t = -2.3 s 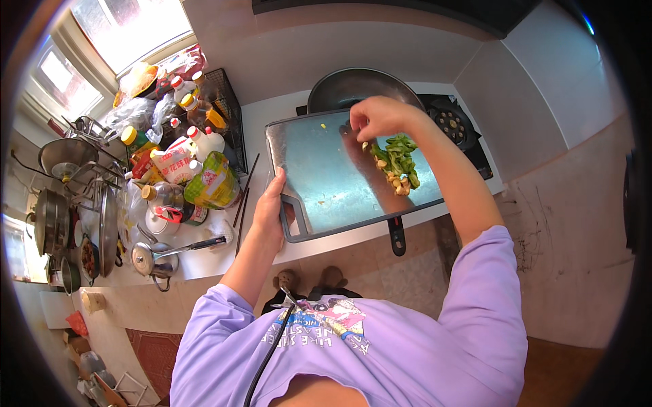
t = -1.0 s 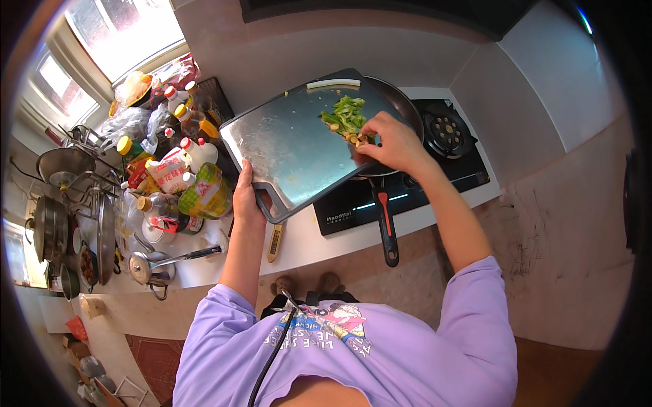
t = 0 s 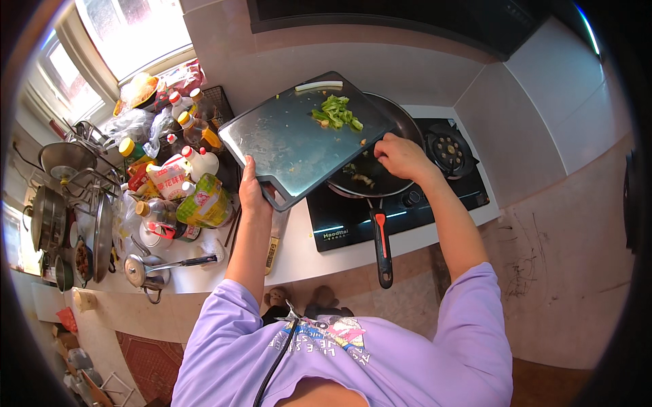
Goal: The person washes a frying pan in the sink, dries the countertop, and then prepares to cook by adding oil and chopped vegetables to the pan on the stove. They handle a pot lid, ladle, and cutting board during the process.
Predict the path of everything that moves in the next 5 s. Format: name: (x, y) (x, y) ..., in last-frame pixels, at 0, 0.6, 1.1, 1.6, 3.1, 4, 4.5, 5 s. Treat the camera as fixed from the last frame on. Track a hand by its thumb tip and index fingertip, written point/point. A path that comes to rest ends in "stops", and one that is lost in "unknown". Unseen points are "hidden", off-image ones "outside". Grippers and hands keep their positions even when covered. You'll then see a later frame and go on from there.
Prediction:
steel cutting board with grey rim: (304, 137) (298, 139) (297, 141) (290, 148) (172, 281) (136, 344) (124, 351) (123, 333)
left hand: (248, 156)/(261, 150) (245, 161)/(256, 154) (241, 165)/(254, 156) (240, 176)/(252, 168) (142, 344)/(150, 337) (139, 390)/(140, 379) (125, 394)/(126, 384) unknown
right hand: (382, 154)/(380, 152) (348, 133)/(347, 132) (379, 144)/(375, 142) (337, 150)/(338, 148) (284, 162)/(291, 161) (115, 312)/(108, 298) (97, 246)/(109, 243) (89, 256)/(98, 258)

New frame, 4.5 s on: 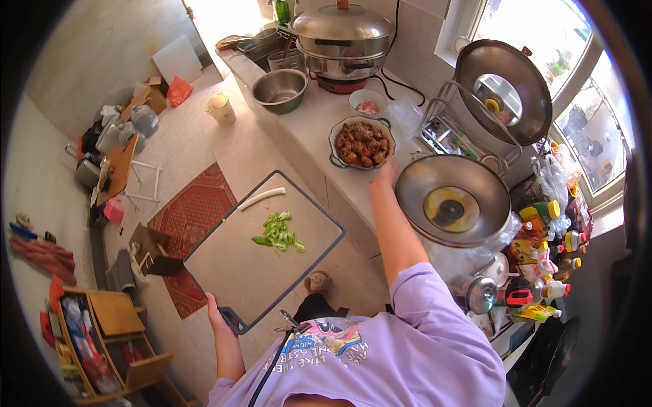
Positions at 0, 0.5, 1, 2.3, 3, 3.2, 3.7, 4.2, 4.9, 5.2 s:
steel cutting board with grey rim: (264, 250) (287, 234) (307, 220) (357, 181) (389, 164) stops
two-handled dish of braised meat: (362, 143) (338, 134) (328, 126) stops
translucent plastic bag of spices: (552, 183) (552, 183) (552, 183) (552, 183) (553, 191) (557, 195) (558, 196) (557, 188) (562, 200) (557, 198)
right hand: (391, 155)/(392, 165) (370, 146)/(359, 151) (385, 167)/(378, 163) (528, 275)/(528, 275) (574, 200)/(573, 202) (573, 211)/(574, 213) (561, 188)/(560, 185) (570, 188)/(569, 189) (572, 188)/(573, 189) (562, 207)/(562, 209)

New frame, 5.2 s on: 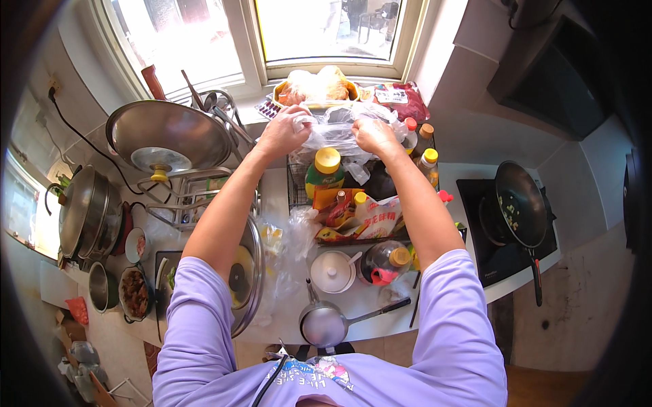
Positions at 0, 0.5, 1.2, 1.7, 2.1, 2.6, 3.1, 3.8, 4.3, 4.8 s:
left hand: (307, 129)/(308, 124) (306, 152)/(313, 146) (315, 152)/(314, 132) (305, 146)/(306, 116) unknown
right hand: (351, 128)/(355, 128) (340, 131)/(344, 129) (325, 99)/(323, 99) (529, 168)/(528, 166) (535, 191)/(534, 189) (532, 178)/(532, 175) (344, 121)/(336, 119) (363, 93)/(367, 92) (153, 229)/(161, 222) (157, 238)/(162, 242)

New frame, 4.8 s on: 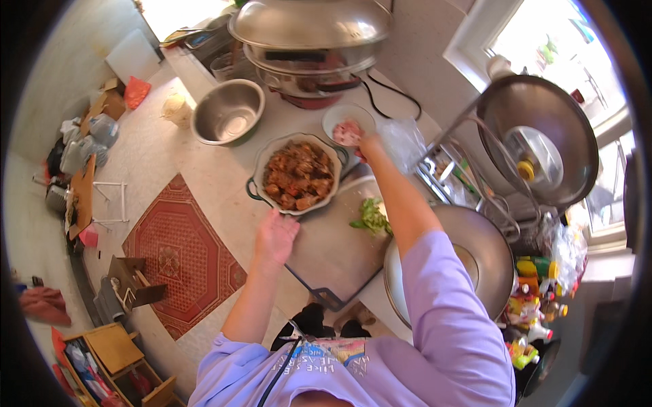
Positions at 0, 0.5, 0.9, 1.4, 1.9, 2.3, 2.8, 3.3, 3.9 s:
white bowl of raw meat slices: (348, 126) (384, 135) (420, 264) (399, 384) (205, 359) (202, 333) (115, 258) (89, 168) (109, 105)
long metal spatula: hidden hidden hidden hidden hidden hidden (181, 36) (181, 36) (195, 39)
left hand: (278, 212)/(283, 207) (292, 202)/(299, 199) (331, 258)/(374, 226) (352, 388)/(377, 362) (185, 391)/(199, 356) (167, 351)/(188, 326) (95, 270)/(110, 254) (72, 178)/(85, 168) (96, 107)/(106, 106)
right hand: (359, 138)/(358, 146) (405, 145)/(399, 146) (432, 257)/(420, 273) (428, 401)/(425, 376) (377, 391)/(369, 379) (391, 375)/(388, 370) (228, 249)/(226, 244) (162, 66)/(165, 73) (210, 28)/(208, 34)

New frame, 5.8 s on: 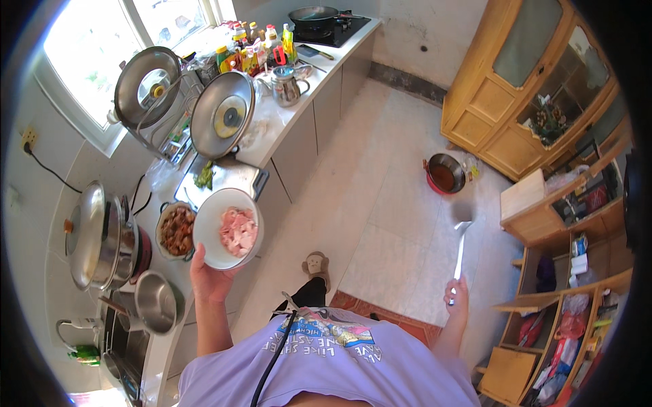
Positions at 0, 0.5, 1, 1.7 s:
white bowl of raw meat slices: (228, 229) (309, 87) (345, 32) (338, 13)
long metal spatula: (459, 250) (459, 170) (388, 27) (354, 5)
left hand: (201, 243)/(219, 225) (289, 85)/(302, 90) (336, 28)/(336, 32) (329, 10)/(333, 14)
right hand: (454, 282)/(456, 275) (461, 204)/(463, 201) (430, 36)/(421, 29) (378, 14)/(373, 9)

